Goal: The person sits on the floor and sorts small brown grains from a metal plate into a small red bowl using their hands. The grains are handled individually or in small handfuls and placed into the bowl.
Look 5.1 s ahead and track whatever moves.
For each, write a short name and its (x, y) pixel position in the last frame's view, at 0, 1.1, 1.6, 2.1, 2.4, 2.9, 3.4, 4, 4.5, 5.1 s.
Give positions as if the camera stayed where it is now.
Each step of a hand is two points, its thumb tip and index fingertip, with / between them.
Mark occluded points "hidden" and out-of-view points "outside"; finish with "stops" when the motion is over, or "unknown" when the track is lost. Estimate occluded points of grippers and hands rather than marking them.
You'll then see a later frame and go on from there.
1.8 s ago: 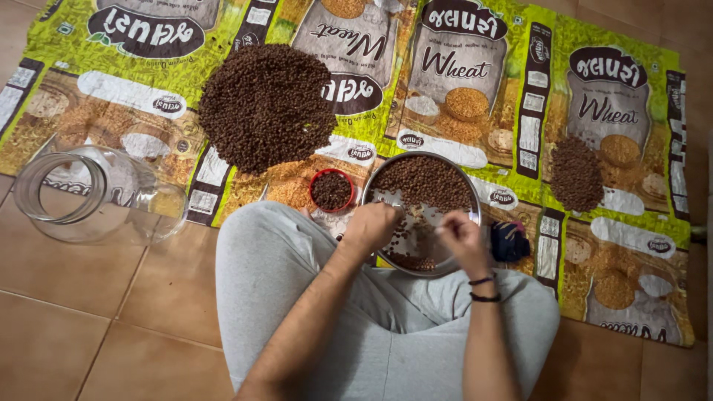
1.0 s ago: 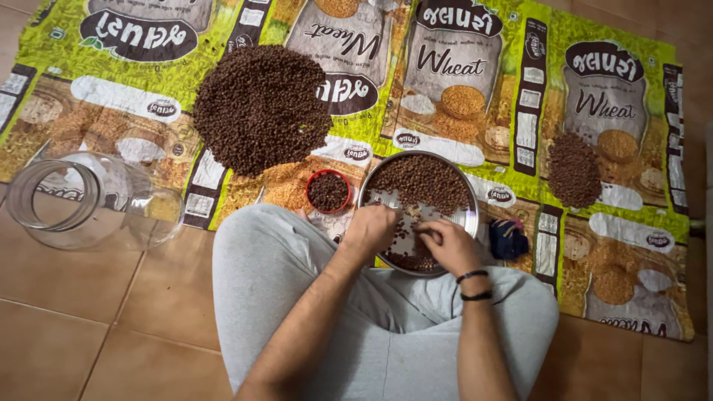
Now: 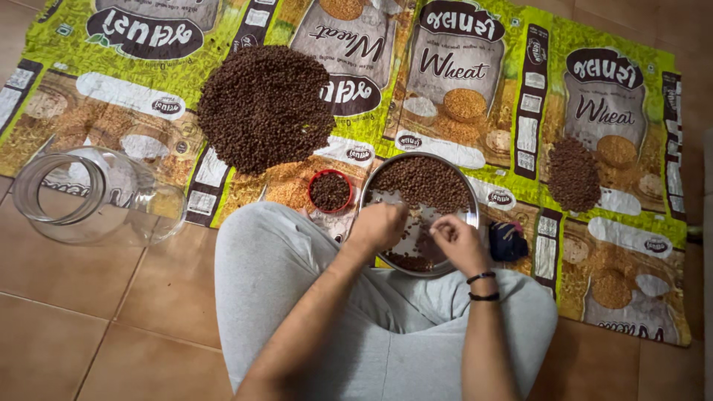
small brown grains: (414, 238) (422, 239) (393, 256) (393, 256) (393, 256) (393, 256) (393, 256) (393, 256) (415, 239) (417, 237)
left hand: (403, 216)/(399, 219) (402, 230)/(404, 232) (372, 191)/(384, 208) (402, 217)/(425, 235) (406, 200)/(413, 231) (342, 134)/(348, 156) (335, 144)/(336, 161) (357, 178)/(353, 173) (382, 209)/(393, 201) (390, 214)/(395, 211)
right hand: (434, 232)/(435, 230) (427, 241)/(427, 231) (418, 233)/(421, 232) (403, 253)/(394, 237) (422, 233)/(415, 232) (452, 221)/(446, 218) (453, 220)/(448, 218) (435, 226)/(430, 217) (426, 228)/(421, 211) (434, 236)/(426, 228)

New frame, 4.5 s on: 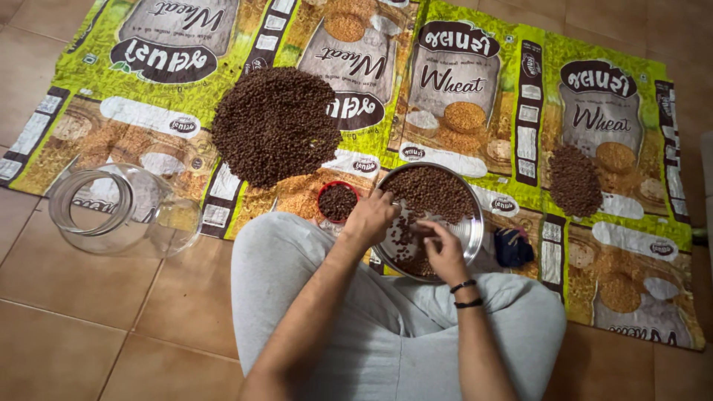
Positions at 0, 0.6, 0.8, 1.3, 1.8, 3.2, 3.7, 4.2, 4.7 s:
small brown grains: (410, 241) (415, 242) (414, 243) (413, 238) (413, 238) (402, 232) (402, 234) (388, 233) (380, 231)
left hand: (383, 220)/(393, 213) (391, 225)/(395, 222) (404, 208)/(404, 208) (377, 186)/(382, 196) (394, 231)/(395, 229) (381, 191)/(380, 189) (386, 199)/(387, 200) (394, 185)/(391, 187) (372, 169)/(382, 185)
right hand: (427, 238)/(421, 221) (434, 245)/(427, 238) (433, 246)/(428, 237) (434, 242)/(425, 229) (451, 240)/(439, 231) (421, 227)/(414, 209) (420, 218)/(414, 207) (402, 227)/(399, 220) (396, 228)/(392, 224)

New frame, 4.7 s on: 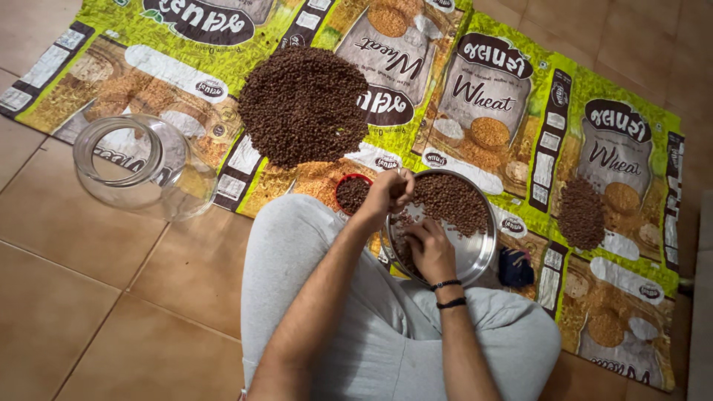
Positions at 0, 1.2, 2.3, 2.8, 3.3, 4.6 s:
small brown grains: (403, 238) (400, 242) (416, 241) (423, 244) stops
left hand: (400, 174)/(406, 192) (417, 199)/(413, 195) (395, 206)/(395, 206) (398, 220)/(401, 220) (411, 219)/(415, 219) (431, 207)/(424, 213)
right hand: (410, 237)/(407, 232) (403, 241)/(399, 233) (427, 231)/(425, 217) (443, 235)/(440, 220) (440, 237)/(439, 224) (436, 229)/(438, 223)

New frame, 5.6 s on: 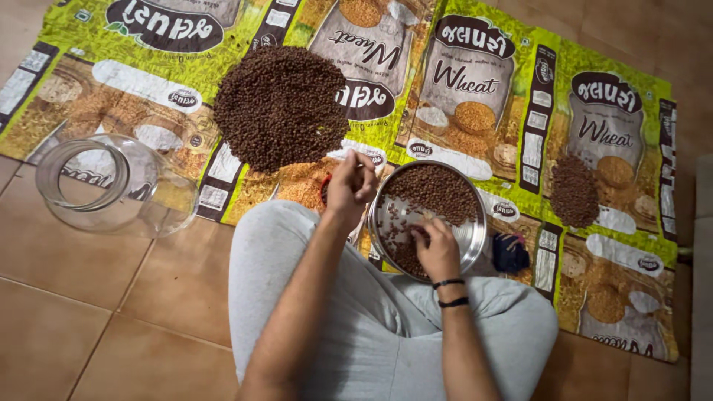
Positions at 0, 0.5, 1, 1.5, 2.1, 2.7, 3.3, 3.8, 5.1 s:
small brown grains: (403, 241) (407, 240) (400, 235) (396, 238) (390, 239) (394, 241) (421, 256) (432, 253) (432, 253)
left hand: (346, 149)/(368, 165) (404, 187)/(406, 216) (346, 152)/(363, 181) (356, 157)/(374, 173) (379, 170)/(387, 183) (388, 177)/(391, 187) (388, 221)/(390, 217) (433, 221)/(432, 258) (355, 159)/(369, 172)
right hand: (415, 233)/(416, 226) (426, 225)/(427, 219) (415, 236)/(411, 222) (396, 238)/(392, 222) (394, 228)/(386, 208) (400, 235)/(390, 225) (440, 255)/(431, 247) (453, 259)/(453, 249) (547, 306)/(543, 295)

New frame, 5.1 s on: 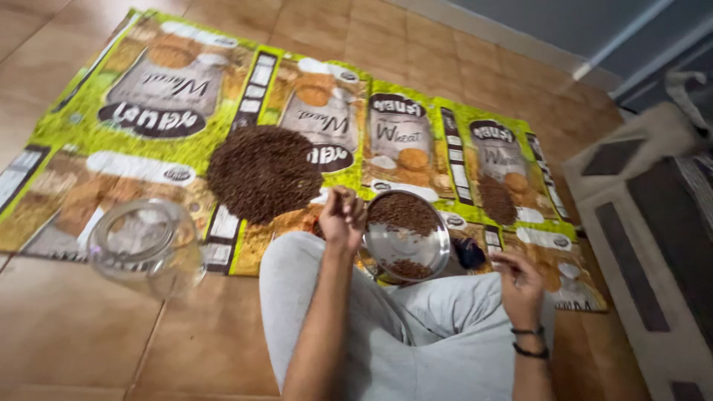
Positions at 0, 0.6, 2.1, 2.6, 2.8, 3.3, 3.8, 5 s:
small brown grains: (408, 265) (408, 265) (408, 265) (405, 253) (407, 251) (410, 246) stops
left hand: (328, 187)/(342, 193) (372, 190)/(390, 203) (393, 231)/(395, 231) (390, 242)/(393, 242) (391, 245)/(393, 245) (392, 244)/(397, 242) (398, 240)/(399, 239) (391, 232)/(391, 234)
right hand: (503, 263)/(497, 255) (515, 267)/(509, 262) (427, 235)/(424, 227) (423, 242)/(422, 236) (420, 247)/(417, 237) (421, 237)/(423, 233) (414, 246)/(411, 239) (432, 240)/(433, 239)

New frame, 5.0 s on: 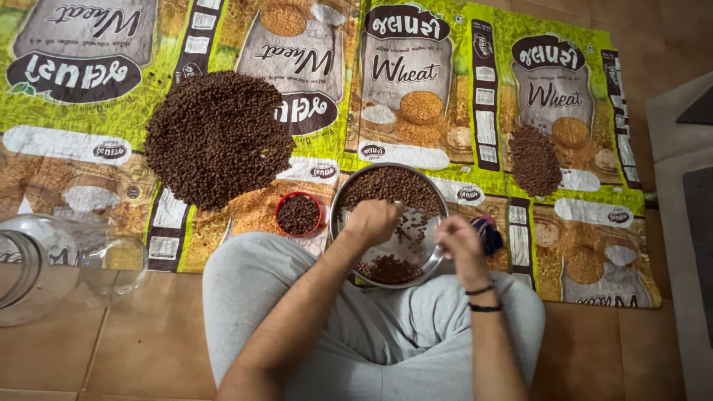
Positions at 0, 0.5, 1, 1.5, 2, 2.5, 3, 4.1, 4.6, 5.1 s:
left hand: (392, 212)/(392, 213) (392, 224)/(393, 223) (384, 178)/(386, 189) (401, 223)/(407, 220) (406, 226)/(406, 224) (396, 186)/(400, 196) (402, 214)/(406, 212) (403, 199)/(399, 206) (402, 207)/(401, 205) (395, 208)/(392, 210)
right hand: (440, 233)/(441, 233) (431, 230)/(430, 224) (420, 230)/(420, 223) (483, 221)/(480, 220) (431, 226)/(435, 223) (421, 229)/(424, 225) (431, 231)/(429, 219) (427, 223)/(425, 218) (429, 227)/(427, 218) (426, 227)/(430, 222)

